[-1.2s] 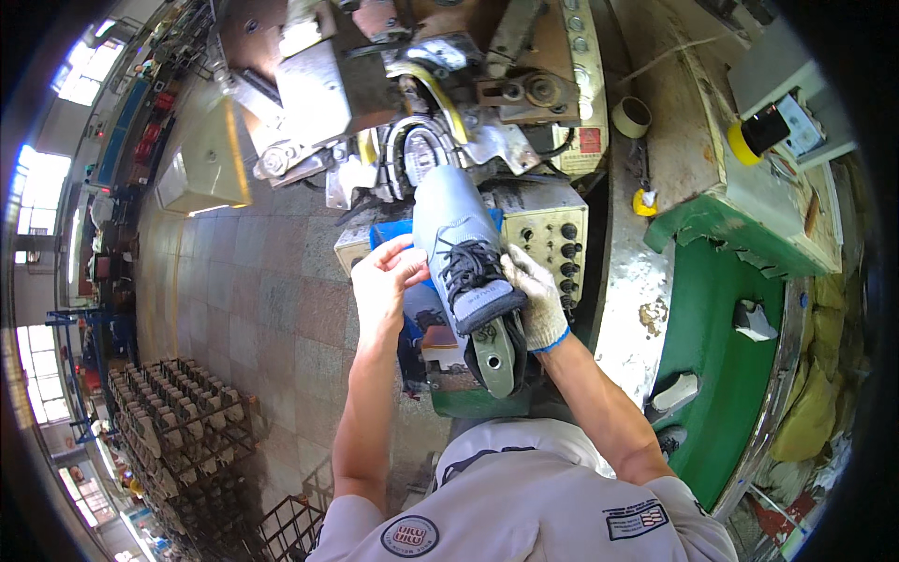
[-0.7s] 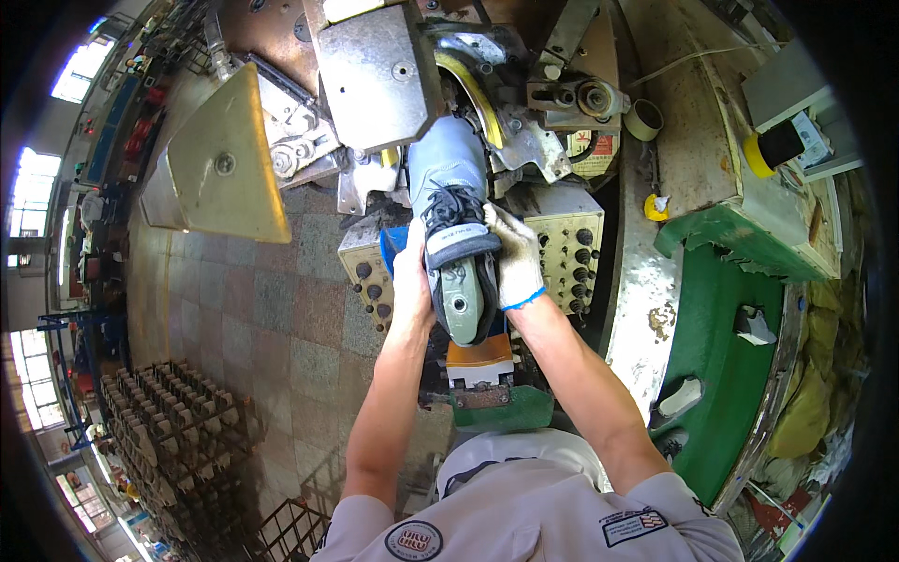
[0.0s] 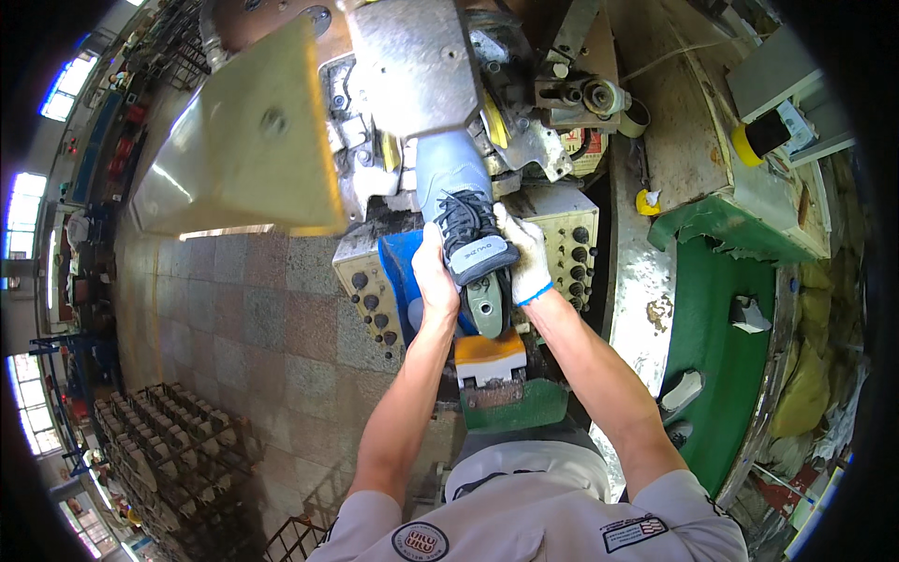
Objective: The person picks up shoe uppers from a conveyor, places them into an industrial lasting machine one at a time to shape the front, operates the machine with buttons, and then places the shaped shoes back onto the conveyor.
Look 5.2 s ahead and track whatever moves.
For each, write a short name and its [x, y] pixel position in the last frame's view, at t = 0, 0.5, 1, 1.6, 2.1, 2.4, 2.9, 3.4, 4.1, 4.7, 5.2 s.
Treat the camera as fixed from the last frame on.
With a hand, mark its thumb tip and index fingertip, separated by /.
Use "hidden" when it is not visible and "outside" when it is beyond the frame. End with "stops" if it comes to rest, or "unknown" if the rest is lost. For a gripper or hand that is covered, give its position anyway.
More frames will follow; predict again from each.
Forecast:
gray laced shoe on a green last: [468, 232] [470, 243] [470, 243] [455, 281] hidden hidden hidden hidden hidden hidden hidden
gray laced shoe on a green last: [419, 315] [436, 323] [399, 392] [671, 432] stops
gray laced shoe on a green last: [750, 315] [750, 315] [750, 315] [750, 315] [750, 331] [761, 335] [626, 321] [486, 248] [462, 226] [465, 233] [475, 259]
left hand: [426, 228]/[456, 223] [459, 348]/[436, 347] [406, 444]/[384, 408] [435, 262]/[395, 265] [388, 262]/[371, 273] [368, 312]/[360, 323] [561, 279]/[552, 273] [420, 252]/[395, 228] [415, 228]/[447, 231] [419, 239]/[452, 236] [460, 350]/[440, 335]
right hand: [500, 207]/[485, 222] [636, 311]/[618, 293] [634, 357]/[596, 321] [710, 389]/[701, 398] [736, 318]/[732, 332] [740, 353]/[732, 337] [620, 306]/[594, 293] [512, 230]/[490, 214] [493, 220]/[471, 217] [495, 217]/[479, 229] [616, 294]/[590, 274]

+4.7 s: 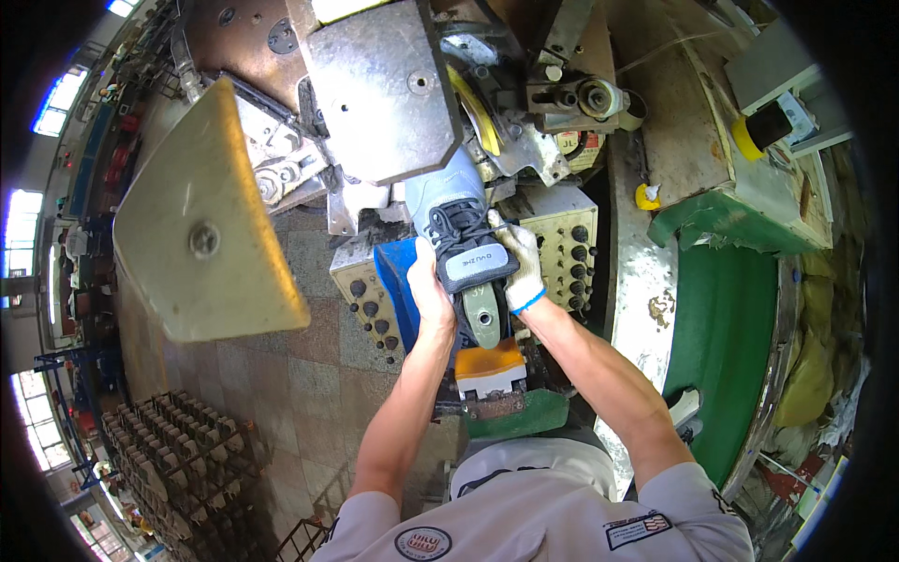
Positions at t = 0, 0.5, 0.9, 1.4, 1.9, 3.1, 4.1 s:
gray laced shoe on a green last: hidden hidden hidden [422, 436] [693, 366] [684, 379] [684, 379]
gray laced shoe on a green last: [462, 239] [474, 266] [474, 266] [474, 266] [474, 296] hidden hidden
gray laced shoe on a green last: hidden hidden hidden [702, 246] [702, 246] [513, 300] [461, 244]
left hand: [415, 242]/[450, 238] [462, 350]/[442, 335] [470, 368]/[453, 348] [404, 475]/[406, 432] [446, 267]/[395, 246] [482, 291]/[475, 272] [420, 244]/[455, 241]
right hand: [495, 218]/[478, 230] [621, 294]/[594, 274] [641, 320]/[619, 305] [624, 381]/[583, 351] [701, 313]/[701, 321] [570, 297]/[544, 284] [493, 224]/[476, 225]

